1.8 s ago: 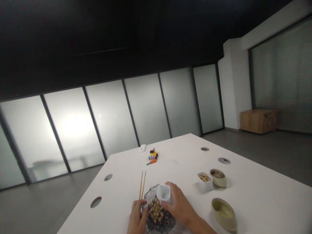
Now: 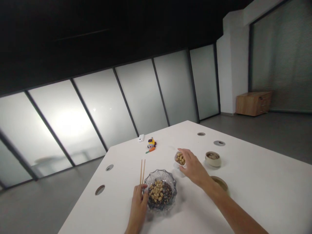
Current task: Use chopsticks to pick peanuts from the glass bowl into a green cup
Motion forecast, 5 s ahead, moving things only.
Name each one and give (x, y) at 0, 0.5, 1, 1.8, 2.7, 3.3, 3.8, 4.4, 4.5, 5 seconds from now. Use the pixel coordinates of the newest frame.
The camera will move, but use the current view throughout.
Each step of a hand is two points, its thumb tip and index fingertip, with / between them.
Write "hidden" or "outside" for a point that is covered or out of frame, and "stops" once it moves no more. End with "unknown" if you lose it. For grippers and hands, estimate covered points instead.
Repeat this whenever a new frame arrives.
white square plastic cup: (181, 160) (174, 164) (166, 168) (166, 173) (180, 167) (186, 179) (187, 185) stops
green ceramic cup: (213, 159) (213, 159) (213, 159) (213, 159) (213, 159) (213, 159) (213, 158) (213, 157) (212, 155) (171, 163)
right hand: (183, 164)/(177, 151) (169, 179)/(158, 174) (165, 180)/(156, 177) (168, 180)/(163, 163) (178, 170)/(177, 161) (179, 169)/(178, 159) unknown

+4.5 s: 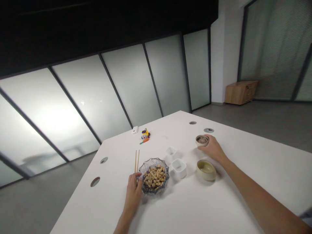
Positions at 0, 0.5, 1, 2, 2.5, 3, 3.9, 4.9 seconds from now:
pair of wooden chopsticks: (137, 162) (137, 162) (137, 162) (137, 162) (137, 162) (137, 162) (137, 162) (97, 174)
green ceramic cup: (202, 141) (163, 152) (160, 155) (152, 163) (147, 179) (146, 176) (132, 189) (99, 210)
left hand: (140, 178)/(141, 176) (140, 179)/(142, 176) (140, 180)/(142, 176) (140, 180)/(142, 176) (140, 180)/(143, 176) (140, 180)/(143, 177) (124, 178)/(126, 175) (103, 182)/(101, 177)
right hand: (198, 146)/(202, 136) (171, 156)/(161, 147) (152, 159)/(144, 162) (156, 169)/(157, 153) (154, 184)/(149, 169) (155, 182)/(149, 166) (148, 192)/(149, 170) (114, 215)/(114, 192)

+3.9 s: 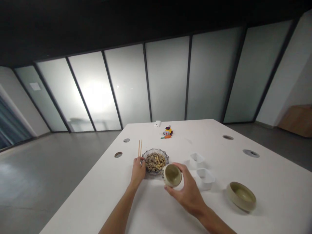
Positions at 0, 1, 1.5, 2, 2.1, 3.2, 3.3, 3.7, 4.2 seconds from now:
pair of wooden chopsticks: (140, 150) (126, 148) (125, 151) (125, 151) (125, 151) (125, 151) (125, 150) (124, 149) hidden
white square plastic cup: (205, 179) (205, 179) (205, 179) (205, 179) (205, 179) (146, 181) (143, 179) (138, 168) (138, 171)
green ceramic cup: (172, 175) (129, 178) (127, 168) stops
left hand: (143, 162)/(145, 160) (126, 157)/(125, 152) (127, 157)/(124, 154) unknown
right hand: (169, 184)/(173, 165) (131, 187)/(134, 169) (152, 183)/(151, 162) (213, 182)/(214, 172) (209, 184)/(208, 171) (148, 188)/(150, 185) (145, 186)/(146, 182) (138, 174)/(140, 169) (162, 157)/(165, 150)

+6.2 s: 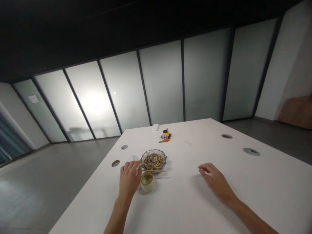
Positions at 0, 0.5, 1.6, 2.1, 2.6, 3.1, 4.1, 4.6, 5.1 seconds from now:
left hand: (139, 168)/(142, 164) (146, 171)/(147, 167) (178, 208)/(181, 193) (178, 209)/(181, 195) (178, 209)/(181, 194) (178, 209)/(181, 194) (179, 209)/(181, 195) (178, 209)/(181, 195) (154, 175)/(156, 174)
right hand: (200, 170)/(198, 170) (198, 173)/(195, 173) (187, 195)/(181, 185) (190, 193)/(184, 184) stops

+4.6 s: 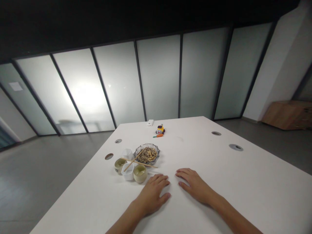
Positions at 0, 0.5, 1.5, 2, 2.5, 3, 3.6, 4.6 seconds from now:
faceted glass bowl: (147, 155) (147, 155) (147, 155) (147, 155) (147, 155) (147, 155) (148, 154) (181, 164)
pair of wooden chopsticks: (139, 162) (142, 163) (144, 164) (142, 160) (136, 149) (195, 169) (200, 171) (222, 168)
left hand: (168, 197)/(171, 185) (147, 167)/(149, 167) (133, 163)/(133, 162) (133, 163)/(135, 163) (130, 159)/(132, 159) (176, 183)/(180, 185) (158, 156)/(160, 154) (155, 172)/(156, 159)
right hand: (179, 183)/(175, 176) (179, 183)/(175, 177) (180, 183)/(175, 177) (180, 183)/(175, 176) (182, 177)/(176, 176) (177, 180)/(168, 172) (189, 167)/(187, 170) (219, 162)/(209, 161)

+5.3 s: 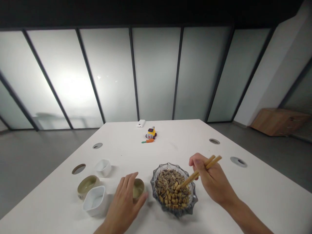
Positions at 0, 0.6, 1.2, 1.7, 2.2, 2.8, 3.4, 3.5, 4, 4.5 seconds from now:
pair of wooden chopsticks: (199, 173) (224, 195) (225, 197) (229, 197) (190, 197) (216, 206) (219, 200) (216, 200) (216, 201) outside
green ceramic cup: (137, 190) (138, 191) (138, 190) (138, 188) (140, 194) (139, 193) (139, 194) (139, 193) (139, 193) (142, 200)
peanut in its shell: hidden (177, 189) (176, 187) (177, 186) (141, 184) hidden hidden hidden hidden hidden
peanut in its shell: hidden hidden hidden hidden hidden hidden hidden (174, 187) (172, 182) (140, 194)
left hand: (142, 193)/(139, 176) (140, 198)/(137, 177) (141, 198)/(138, 176) (141, 197)/(137, 175) (143, 205)/(140, 179) (145, 204)/(140, 178) (145, 203)/(139, 179) (145, 202)/(139, 179) (144, 204)/(140, 180) (147, 213)/(145, 185)
right hand: (194, 157)/(192, 171) (212, 184)/(212, 195) (215, 184)/(212, 195) (216, 183)/(212, 194) (184, 180)/(179, 192) (202, 190)/(199, 197) (201, 186)/(204, 192) (197, 187)/(202, 192) (199, 188)/(203, 192) outside

